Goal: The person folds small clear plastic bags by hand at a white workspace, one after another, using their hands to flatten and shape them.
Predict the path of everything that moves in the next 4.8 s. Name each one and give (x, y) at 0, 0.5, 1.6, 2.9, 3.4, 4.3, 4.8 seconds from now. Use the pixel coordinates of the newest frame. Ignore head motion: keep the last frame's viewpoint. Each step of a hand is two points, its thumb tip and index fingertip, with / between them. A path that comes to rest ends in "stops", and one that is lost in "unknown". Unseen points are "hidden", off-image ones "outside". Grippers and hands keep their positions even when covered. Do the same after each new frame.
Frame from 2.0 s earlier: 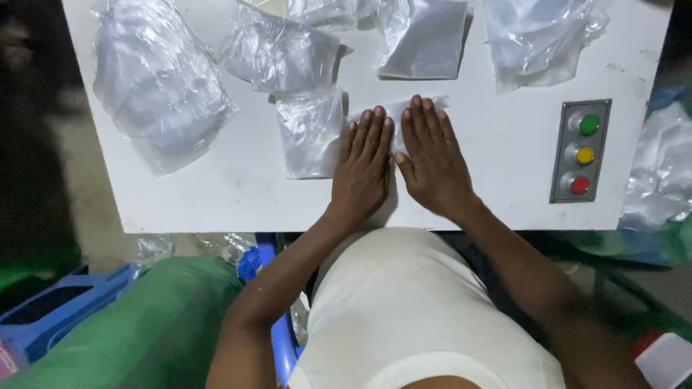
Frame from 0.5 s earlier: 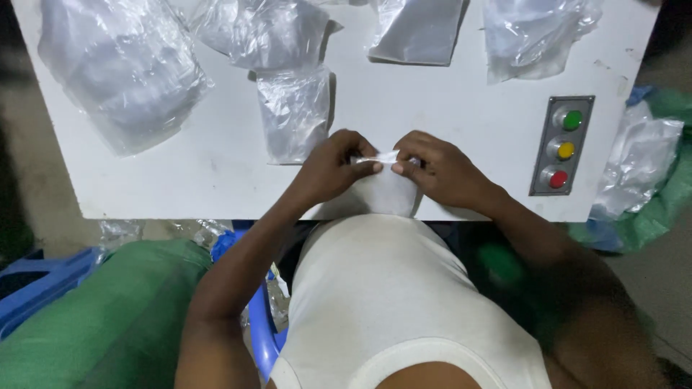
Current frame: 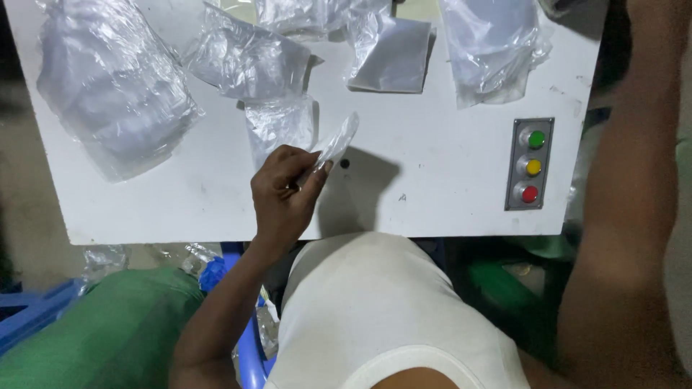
folded packet of clear plastic bags: (335, 146) (340, 137) (298, 104) stops
stack of clear plastic bags: (492, 45) (492, 45) (475, 46) (390, 151) (381, 144) (386, 167) (509, 146)
single clear plastic bag: hidden hidden hidden hidden hidden (146, 123) (394, 156)
left hand: (331, 162)/(325, 157) (343, 155)/(342, 152) (230, 113)/(202, 93) (366, 170)/(353, 186) (361, 158)/(331, 138) (108, 124)/(110, 131) (375, 142)/(376, 149)

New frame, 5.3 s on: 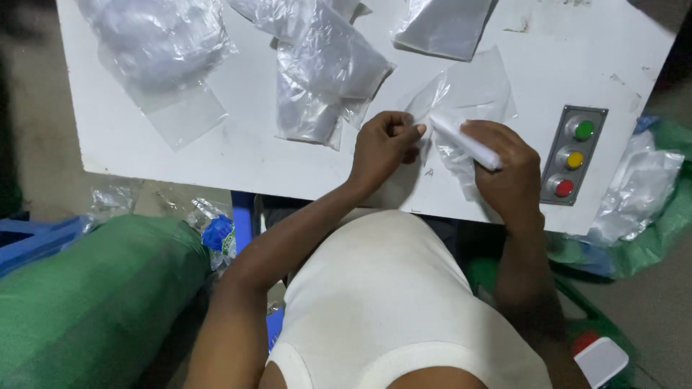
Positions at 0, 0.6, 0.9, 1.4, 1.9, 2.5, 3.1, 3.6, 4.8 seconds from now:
stack of clear plastic bags: (465, 143) (467, 151) (445, 143) (445, 112) (431, 89) (402, 116) (420, 122) (476, 142) (395, 173)
single clear plastic bag: (465, 95) (404, 103) (418, 135) (422, 88) (428, 86) (397, 113) (420, 122) (476, 142) (395, 173)
left hand: (425, 127)/(411, 127) (384, 129)/(366, 127) (404, 134)/(389, 134) (410, 117)/(439, 105) (449, 141)/(452, 136) (445, 169)/(453, 125) (414, 152)/(426, 108) (463, 147)/(468, 137) (389, 154)/(381, 142)
right hand: (475, 149)/(462, 132) (456, 159)/(475, 135) (457, 124)/(455, 123) (448, 111)/(449, 97) (451, 111)/(443, 103) (445, 117)/(422, 123) (384, 124)/(407, 69) (455, 161)/(468, 110) (410, 152)/(418, 152)

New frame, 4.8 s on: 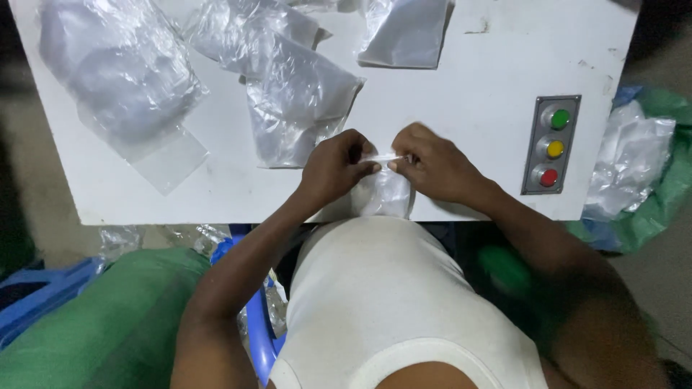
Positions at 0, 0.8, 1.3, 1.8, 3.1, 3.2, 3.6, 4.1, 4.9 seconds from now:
stack of clear plastic bags: (384, 186) (358, 122) (375, 123) (399, 135) (351, 29) stops
single clear plastic bag: (384, 186) (358, 122) (375, 123) (399, 135) (351, 29) stops
left hand: (375, 169)/(366, 158) (350, 147)/(348, 140) (384, 149)/(384, 145) (376, 132)/(379, 135) outside/(539, 306) outside/(486, 312) (249, 163)/(267, 180) outside outside

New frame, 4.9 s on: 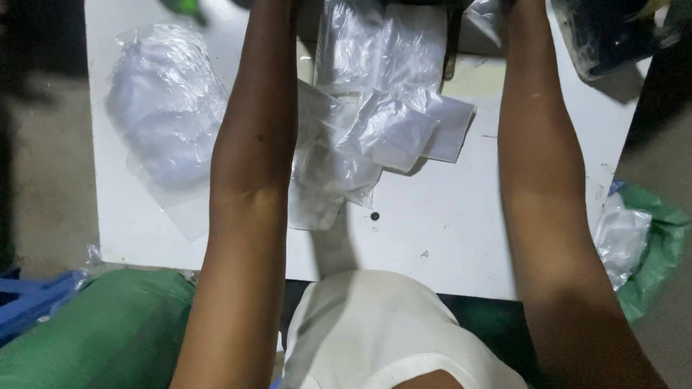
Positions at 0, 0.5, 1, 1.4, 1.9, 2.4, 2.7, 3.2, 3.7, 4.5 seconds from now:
stack of clear plastic bags: (261, 18) (247, 21) (393, 231) (448, 236) (408, 205) (408, 208) (411, 224) (425, 227) (516, 235) (479, 222)
single clear plastic bag: (189, 211) (189, 211) (189, 211) (189, 211) (189, 211) (189, 211) (189, 211) (200, 205) (420, 228) (408, 217)
stack of clear plastic bags: (487, 19) (512, 61) (509, 145) stops
left hand: outside (258, 34)/(241, 17) (384, 189)/(387, 191) (427, 224)/(427, 212) (396, 207)/(383, 200) (401, 218)/(392, 201) (384, 213)/(380, 194) (201, 196)/(202, 204) (392, 190)/(404, 201) (385, 202)/(382, 198)
right hand: outside (500, 133)/(520, 80) (410, 207)/(412, 196) (472, 231)/(451, 211) (403, 252)/(437, 212) (408, 234)/(416, 218) (405, 239)/(418, 205) (409, 243)/(421, 217) (503, 247)/(524, 225) (467, 236)/(478, 217)

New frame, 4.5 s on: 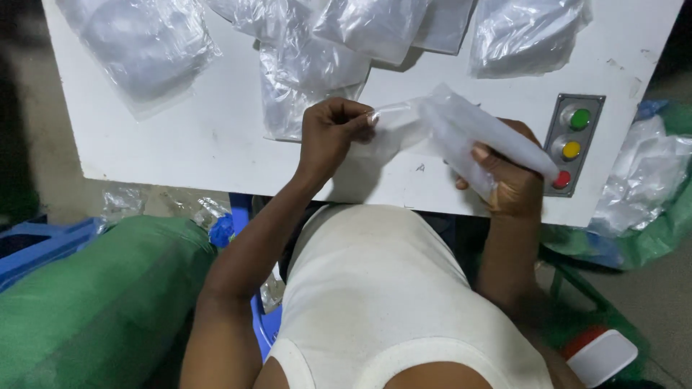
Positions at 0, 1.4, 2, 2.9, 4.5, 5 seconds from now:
stack of clear plastic bags: (481, 135) (414, 106) (406, 95) (399, 107) (393, 182) (355, 111)
single clear plastic bag: (398, 128) (405, 104) (405, 96) (398, 106) (392, 181) (354, 111)
left hand: (375, 117)/(372, 114) (435, 143)/(439, 136) (427, 163)/(434, 159) (390, 129)/(394, 92) (387, 168)/(387, 163) (346, 130)/(340, 121)
right hand: (465, 148)/(480, 126) (431, 112)/(433, 112) (445, 105)/(429, 119) (386, 130)/(406, 78) (408, 155)/(409, 163) unknown

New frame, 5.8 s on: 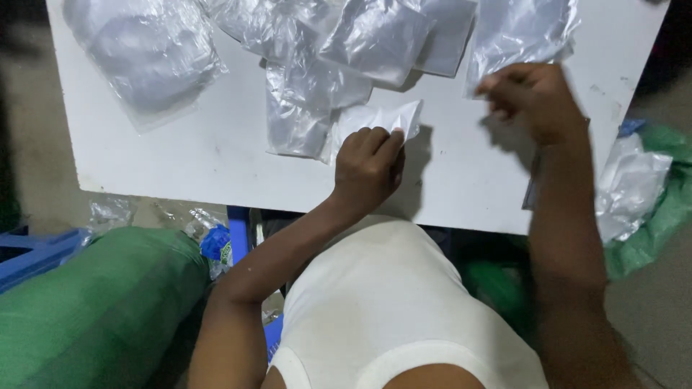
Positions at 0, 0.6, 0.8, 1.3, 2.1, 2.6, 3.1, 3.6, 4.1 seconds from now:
stack of clear plastic bags: (378, 124) (362, 102) (337, 48) (329, 50) stops
single clear plastic bag: (378, 124) (362, 102) (337, 48) (329, 50) stops
stack of clear plastic bags: (524, 35) (524, 35) (524, 35) (520, 46) (417, 137) (412, 129) (382, 171) (367, 172) (483, 134)
single clear plastic bag: hidden hidden hidden hidden hidden hidden (163, 102) (173, 79) (370, 148)
left hand: (396, 138)/(401, 136) (337, 76)/(337, 68) (302, 48)/(281, 14) (380, 124)/(369, 91) (402, 168)/(399, 162) (378, 130)/(365, 103) (403, 141)/(396, 127) (150, 55)/(142, 62) (369, 114)/(366, 123)
right hand: (482, 79)/(484, 89) (416, 108)/(422, 112) (503, 16)/(513, 11) (511, 39)/(536, 2) (430, 166)/(431, 149) (399, 150)/(403, 124) (406, 158)/(422, 120) (432, 144)/(433, 124) (501, 134)/(517, 116)

